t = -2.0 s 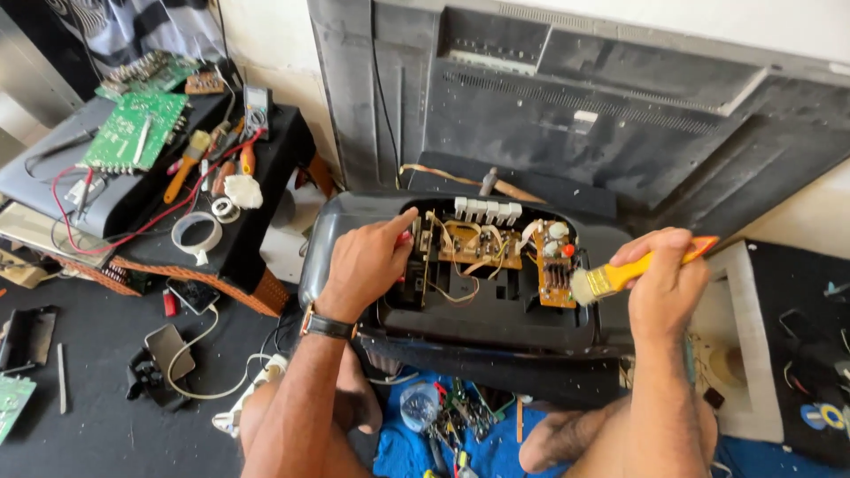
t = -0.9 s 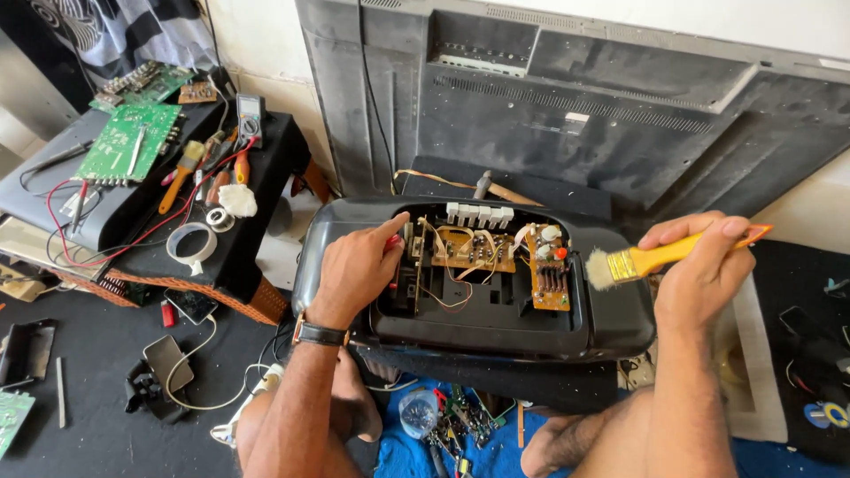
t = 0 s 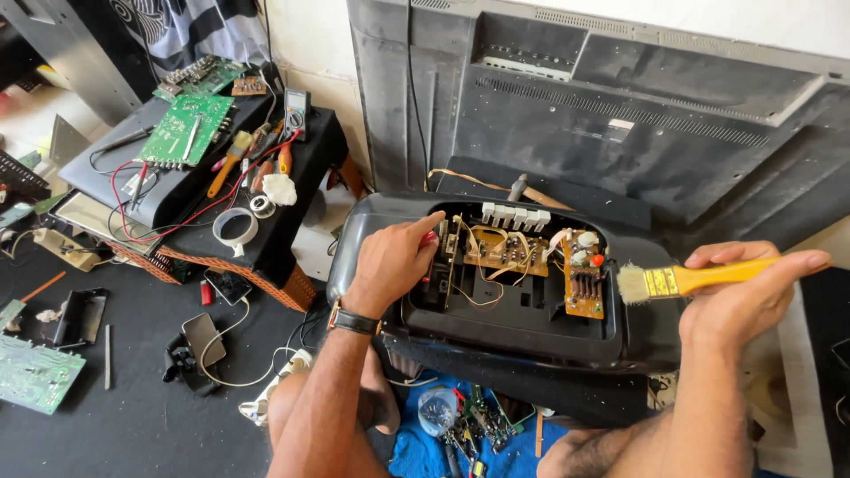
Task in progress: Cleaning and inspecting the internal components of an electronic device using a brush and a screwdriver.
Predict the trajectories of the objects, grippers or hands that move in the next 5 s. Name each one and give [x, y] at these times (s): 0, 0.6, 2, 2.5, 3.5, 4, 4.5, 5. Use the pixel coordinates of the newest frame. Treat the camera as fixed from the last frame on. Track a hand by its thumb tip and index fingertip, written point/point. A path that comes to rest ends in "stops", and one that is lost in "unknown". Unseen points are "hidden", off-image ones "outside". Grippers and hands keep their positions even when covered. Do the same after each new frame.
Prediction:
yellow-handled paintbrush: [704, 278] [703, 283] [686, 284] [689, 286] [704, 285] stops
right hand: [831, 271]/[730, 267] [826, 280]/[732, 279] [802, 273]/[702, 275] [808, 275]/[706, 275] [825, 275]/[716, 277] [824, 278]/[718, 276] [825, 272]/[717, 272] [822, 270]/[716, 273]

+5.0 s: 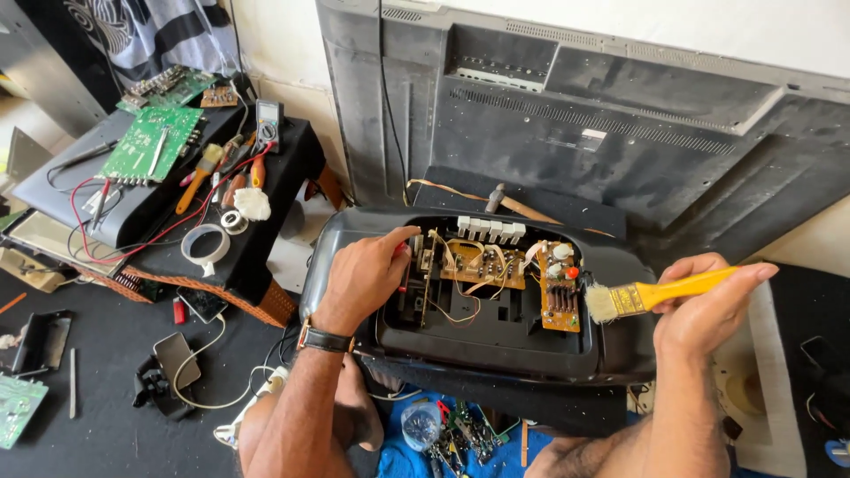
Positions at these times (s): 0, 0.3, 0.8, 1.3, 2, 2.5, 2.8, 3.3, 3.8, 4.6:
yellow-handled paintbrush: [669, 289] [663, 291] [666, 293] [666, 294] [671, 295] [665, 296] [659, 298] [659, 286] [659, 272] [663, 266]
right hand: [779, 277]/[682, 280] [770, 279]/[676, 282] [777, 279]/[678, 282] [771, 281]/[676, 284] [780, 281]/[680, 286] [767, 282]/[674, 286] [751, 283]/[661, 291] [754, 279]/[671, 282] [750, 269]/[671, 271] [735, 262]/[674, 260]

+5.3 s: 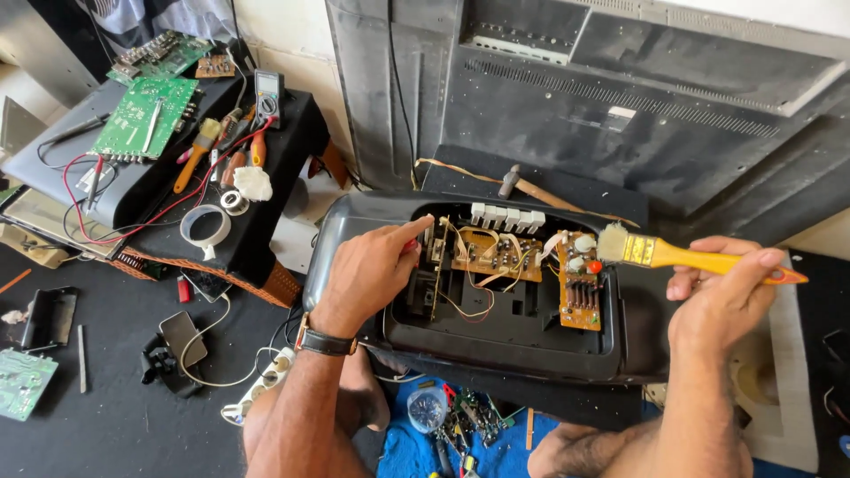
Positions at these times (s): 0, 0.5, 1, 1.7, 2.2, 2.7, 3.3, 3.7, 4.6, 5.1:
yellow-handled paintbrush: [693, 259] [694, 260] [672, 257] [682, 260] [690, 260] [699, 261] [696, 258] stops
right hand: [783, 253]/[707, 253] [779, 255]/[709, 254] [744, 248]/[683, 251] [768, 257]/[697, 254] [772, 257]/[703, 255] [785, 261]/[714, 256] [779, 257]/[710, 254] [775, 257]/[706, 256] [773, 263]/[705, 260] [773, 258]/[705, 253]

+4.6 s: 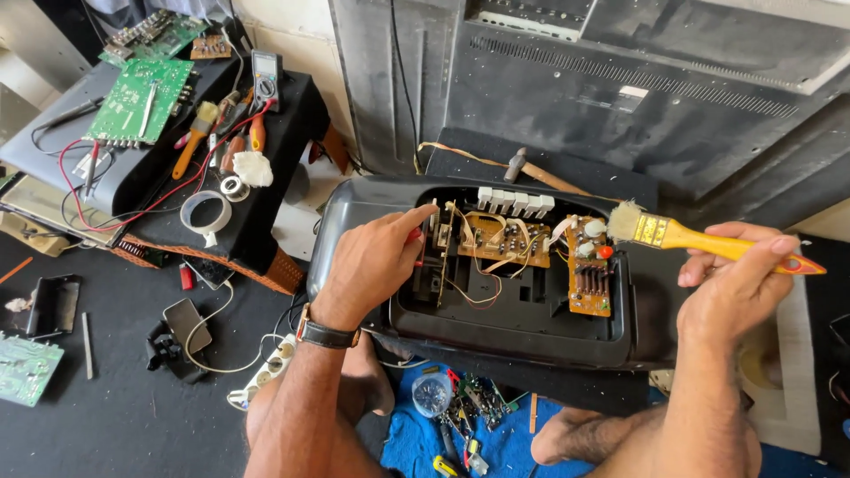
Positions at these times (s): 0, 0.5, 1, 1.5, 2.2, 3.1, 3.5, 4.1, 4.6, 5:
yellow-handled paintbrush: [709, 243] [708, 238] [711, 246] [694, 244] [708, 250] [703, 251] [685, 255] [693, 256] stops
right hand: [795, 242]/[721, 240] [795, 236]/[721, 233] [799, 246]/[723, 243] [779, 237]/[707, 239] [798, 250]/[720, 245] [789, 251]/[713, 248] [771, 252]/[700, 250] [787, 256]/[711, 251] stops

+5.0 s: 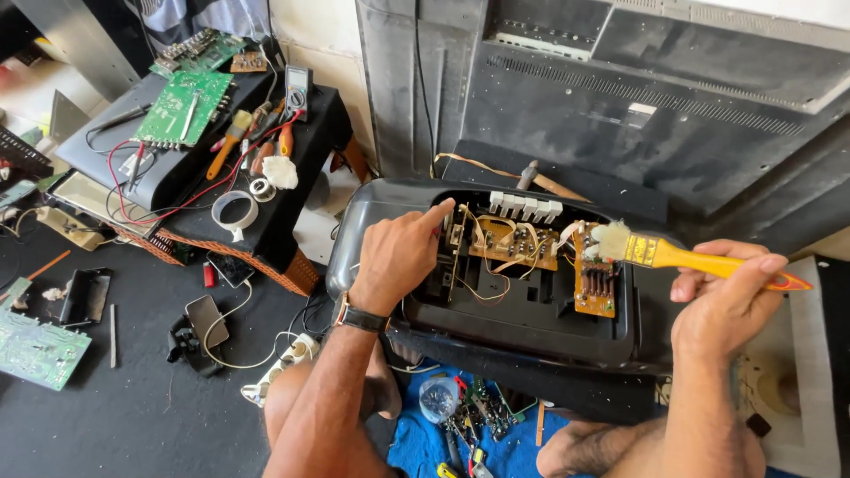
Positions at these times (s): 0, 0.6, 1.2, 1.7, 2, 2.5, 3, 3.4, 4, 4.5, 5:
yellow-handled paintbrush: [697, 262] [706, 261] [690, 266] [689, 270] [684, 271] [680, 262] [682, 264] [702, 267] [699, 268] [686, 269] [683, 266]
left hand: [430, 230]/[446, 199] [429, 231]/[446, 195] [436, 233]/[446, 205] [445, 229]/[447, 212] [448, 234]/[447, 199] [446, 228]/[447, 197] [452, 225]/[447, 201] [451, 229]/[447, 199] [447, 226]/[445, 199] [444, 228]/[446, 200] [440, 231]/[444, 200]
right hand: [788, 260]/[715, 258] [802, 267]/[724, 257] [773, 265]/[704, 260] [774, 266]/[704, 266] [759, 264]/[692, 264] [754, 254]/[689, 257] [764, 261]/[697, 260] [797, 270]/[721, 263] [794, 267]/[718, 263] [771, 266]/[702, 264] [766, 263]/[698, 261]

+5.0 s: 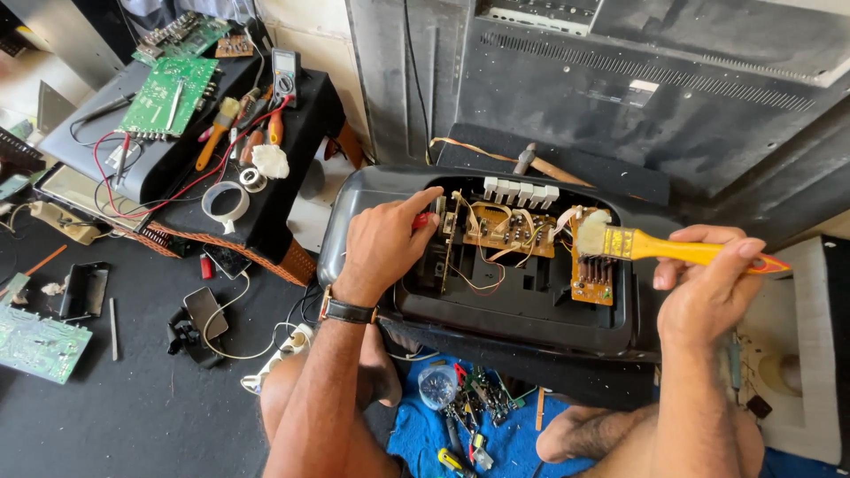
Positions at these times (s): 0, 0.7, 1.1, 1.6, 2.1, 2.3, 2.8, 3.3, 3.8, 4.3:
yellow-handled paintbrush: [677, 250] [672, 248] [637, 216] [603, 241] [619, 243] [621, 234] [675, 243] [669, 244] [662, 246] [669, 247]
left hand: [429, 219]/[432, 187] [416, 223]/[422, 188] [443, 203]/[449, 183] [430, 214]/[433, 190] [433, 216]/[436, 189] [432, 212]/[435, 194] [434, 228]/[441, 192] [427, 220]/[439, 193] [431, 219]/[441, 197] [432, 220]/[441, 186]
right hand: [762, 245]/[693, 244] [753, 242]/[685, 243] [662, 214]/[642, 209] [603, 235]/[598, 232] [630, 233]/[616, 236] [637, 224]/[619, 228] [728, 235]/[680, 237] [718, 234]/[672, 238] [711, 236]/[666, 241] [725, 238]/[674, 240]

